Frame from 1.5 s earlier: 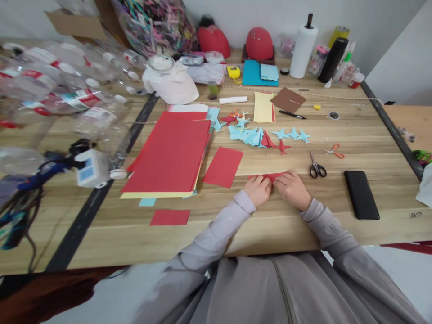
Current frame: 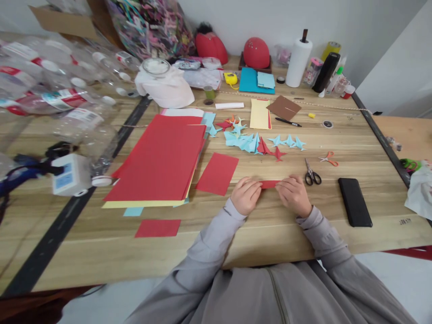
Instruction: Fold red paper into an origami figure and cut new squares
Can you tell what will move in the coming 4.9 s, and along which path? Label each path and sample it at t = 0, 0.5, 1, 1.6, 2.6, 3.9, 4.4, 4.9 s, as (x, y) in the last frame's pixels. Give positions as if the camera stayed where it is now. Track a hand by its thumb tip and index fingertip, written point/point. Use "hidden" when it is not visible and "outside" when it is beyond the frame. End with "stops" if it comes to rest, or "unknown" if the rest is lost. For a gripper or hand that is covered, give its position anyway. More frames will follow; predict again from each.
red paper square with creases: (271, 184) (268, 181) (269, 185) (270, 185) (268, 184) (270, 178) (256, 187) (262, 195)
left hand: (259, 192)/(265, 191) (256, 189)/(261, 189) (259, 191)/(263, 190) (261, 189)/(266, 187) (254, 188)/(261, 188) (252, 183)/(252, 176) (256, 181)/(256, 193) (262, 188)/(263, 191)
right hand: (278, 189)/(273, 191) (278, 188)/(274, 185) (281, 189)/(274, 189) (280, 187)/(276, 188) (281, 188)/(277, 184) (285, 183)/(282, 184) (274, 191)/(272, 193) (272, 195)/(267, 193)

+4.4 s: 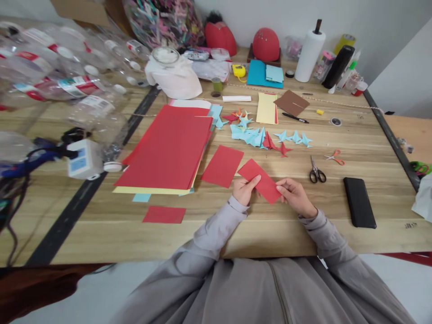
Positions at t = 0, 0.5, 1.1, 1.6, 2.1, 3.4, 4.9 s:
red paper square with creases: (260, 181) (266, 189) (274, 183) (274, 182) (275, 180) (268, 190) (269, 187)
left hand: (261, 175)/(260, 187) (266, 182)/(267, 186) (271, 186)/(271, 185) (269, 188)/(271, 183) (274, 191)/(268, 188) (273, 189)/(274, 187) (264, 180)/(264, 181)
right hand: (278, 186)/(276, 188) (276, 190)/(270, 188) (280, 184)/(279, 183) (280, 190)/(279, 185) (276, 189)/(280, 188) (273, 194)/(273, 191) (277, 189)/(276, 185)

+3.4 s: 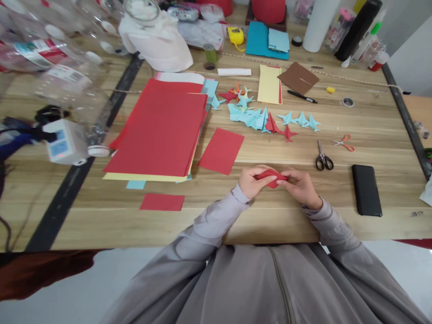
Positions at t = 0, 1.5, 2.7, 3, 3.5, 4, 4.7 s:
red paper square with creases: (271, 177) (273, 175) (281, 176) (282, 172) (275, 173) (285, 167) (278, 171)
left hand: (278, 177)/(278, 174) (268, 167)/(268, 168) (279, 177)/(278, 168) (272, 171)/(273, 169) (275, 175)/(273, 170) (262, 167)/(261, 148) (271, 177)/(274, 174)
right hand: (277, 182)/(276, 179) (282, 177)/(280, 173) (280, 181)/(283, 174) (293, 168)/(285, 163) (282, 174)/(280, 173) (288, 168)/(286, 164) (286, 169)/(283, 172)

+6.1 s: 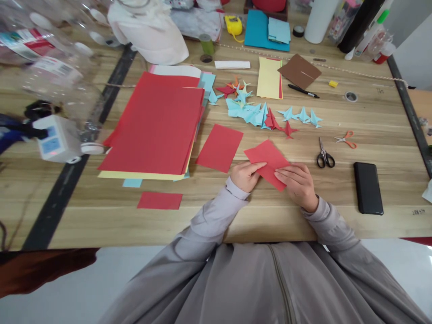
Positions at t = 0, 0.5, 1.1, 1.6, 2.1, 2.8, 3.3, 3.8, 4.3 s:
red paper square with creases: (270, 163) (272, 163) (277, 165) (272, 160) (275, 161) (285, 157) (274, 164) (284, 163) (280, 164)
left hand: (259, 168)/(267, 164) (244, 162)/(254, 155) (266, 173)/(267, 166) (267, 172)/(265, 171) (264, 173)/(261, 174) (265, 170)/(264, 150) (258, 162)/(260, 160) (266, 176)/(274, 169) (263, 171)/(269, 170)
right hand: (284, 179)/(272, 175) (287, 181)/(278, 179) (297, 172)/(295, 172) (290, 173)/(290, 174) (301, 171)/(303, 176) (289, 175)/(283, 175) (291, 178)/(285, 172) (283, 177)/(279, 175) (278, 179)/(278, 172)

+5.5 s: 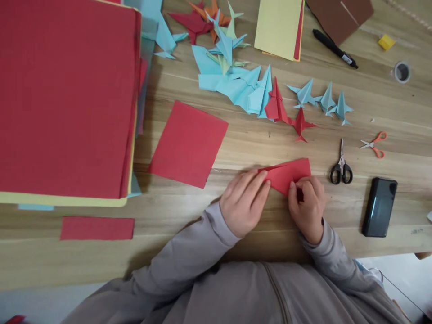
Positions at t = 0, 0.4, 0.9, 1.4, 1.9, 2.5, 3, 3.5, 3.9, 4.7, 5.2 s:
left hand: (265, 195)/(276, 180) (276, 208)/(276, 184) stops
right hand: (293, 184)/(293, 192) (294, 182)/(294, 190) (294, 180)/(290, 169) stops

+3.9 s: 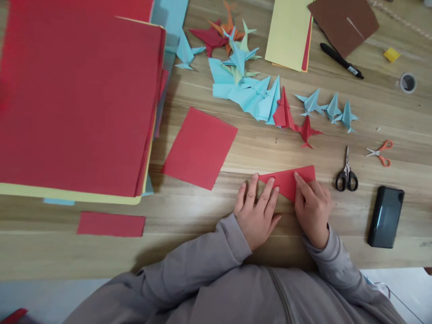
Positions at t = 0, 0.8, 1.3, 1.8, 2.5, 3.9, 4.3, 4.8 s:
right hand: (301, 187)/(294, 174) (300, 188)/(294, 175) (300, 187)/(294, 175) (301, 187)/(293, 174) (297, 187)/(294, 173) (275, 207)/(278, 190) (271, 209)/(275, 189) (271, 210)/(274, 195)

